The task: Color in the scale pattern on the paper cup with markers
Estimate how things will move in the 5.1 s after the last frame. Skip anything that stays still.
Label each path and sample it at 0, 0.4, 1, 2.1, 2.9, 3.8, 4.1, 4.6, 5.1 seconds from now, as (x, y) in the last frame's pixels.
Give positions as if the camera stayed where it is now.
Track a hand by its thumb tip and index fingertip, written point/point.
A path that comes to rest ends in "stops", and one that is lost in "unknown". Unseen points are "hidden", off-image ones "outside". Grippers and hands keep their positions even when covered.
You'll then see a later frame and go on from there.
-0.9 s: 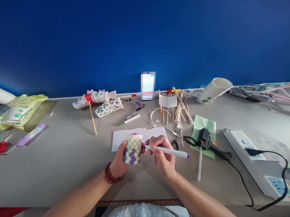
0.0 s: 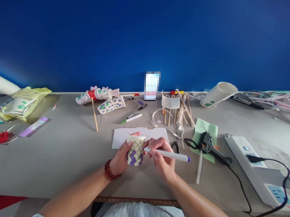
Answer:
white marker with purple end: (167, 154) (165, 158) stops
right hand: (152, 149)/(153, 153) (149, 151)/(150, 156) (147, 153)/(148, 156) (146, 153)/(147, 157) (146, 153)/(147, 156) (148, 152)/(148, 155) stops

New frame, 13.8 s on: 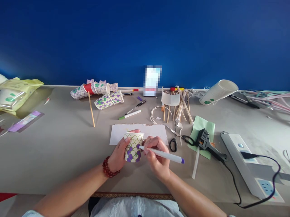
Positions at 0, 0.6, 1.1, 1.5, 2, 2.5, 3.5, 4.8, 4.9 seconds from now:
white marker with purple end: (162, 154) (162, 154) (165, 147) (166, 148) (162, 158) (162, 157) stops
left hand: (129, 135)/(138, 133) (129, 135)/(138, 132) (128, 134)/(139, 132) (130, 132)/(136, 126) (132, 135)/(137, 127) stops
right hand: (147, 147)/(147, 152) (148, 147)/(149, 153) (152, 140)/(152, 146) (153, 141)/(153, 147) (147, 151)/(147, 155) (146, 150)/(146, 154) (147, 148)/(149, 153) stops

